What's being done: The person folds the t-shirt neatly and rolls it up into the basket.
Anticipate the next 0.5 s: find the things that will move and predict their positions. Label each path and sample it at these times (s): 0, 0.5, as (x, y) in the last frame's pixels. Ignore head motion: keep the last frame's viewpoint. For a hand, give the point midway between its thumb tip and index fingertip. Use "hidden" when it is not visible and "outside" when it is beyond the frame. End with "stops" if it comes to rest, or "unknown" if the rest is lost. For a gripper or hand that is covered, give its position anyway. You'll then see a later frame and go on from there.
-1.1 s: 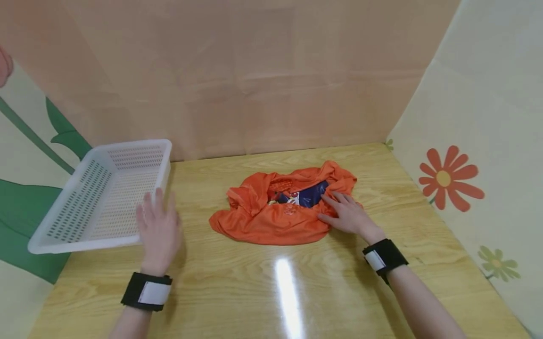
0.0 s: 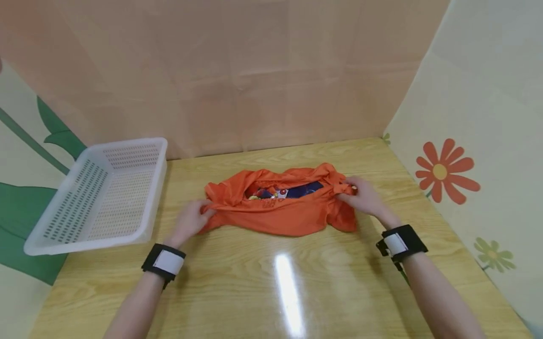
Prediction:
orange t-shirt: (280, 202) (282, 172)
left hand: (230, 208) (182, 144)
right hand: (354, 193) (412, 116)

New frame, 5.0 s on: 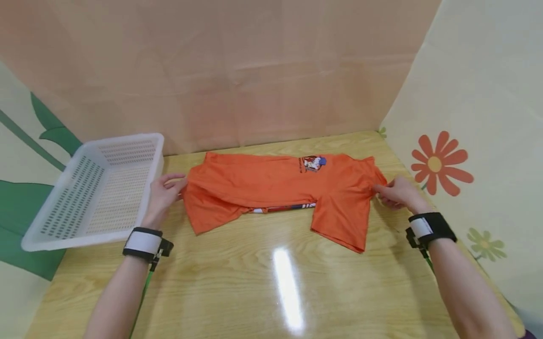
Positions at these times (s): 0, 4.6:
orange t-shirt: (284, 186) (291, 212)
left hand: (199, 178) (214, 239)
right hand: (389, 195) (409, 210)

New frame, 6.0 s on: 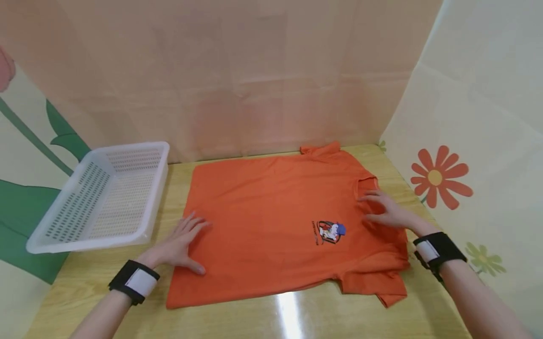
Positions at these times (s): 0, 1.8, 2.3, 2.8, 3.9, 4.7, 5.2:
orange t-shirt: (287, 226) (289, 222) (289, 223) (288, 226) (285, 205) stops
left hand: (222, 250) (194, 291) (189, 291) (190, 280) (189, 231) (202, 238) (211, 241)

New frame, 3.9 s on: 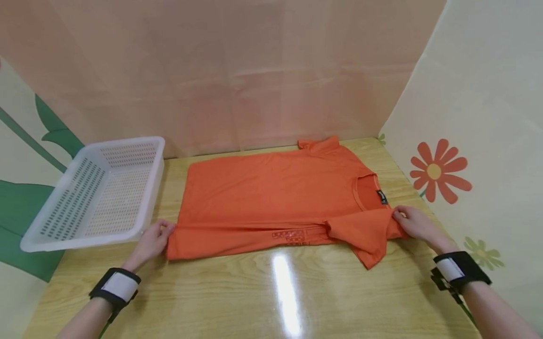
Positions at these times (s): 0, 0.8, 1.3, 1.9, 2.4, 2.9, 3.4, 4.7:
left hand: (186, 228) (200, 235) (209, 238) (231, 234) (317, 209) (342, 201) (316, 182) (211, 226)
right hand: (407, 215) (400, 257) (385, 214) (372, 193) (383, 204) (391, 211) (393, 209) (406, 220)

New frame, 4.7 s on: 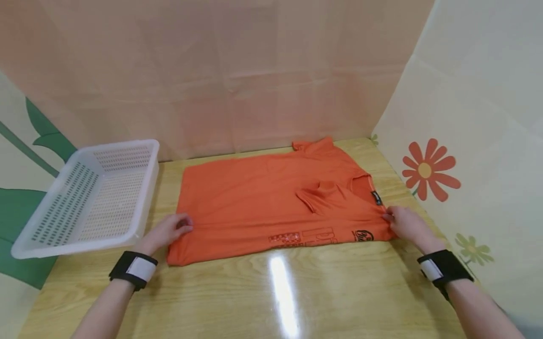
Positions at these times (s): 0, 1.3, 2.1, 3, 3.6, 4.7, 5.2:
orange t-shirt: (278, 203) (280, 207) (284, 222) stops
left hand: (207, 228) (228, 221) (228, 234) (208, 180) (203, 179) (200, 182) (204, 173)
right hand: (399, 219) (354, 211) (363, 226) (357, 166) (358, 163) stops

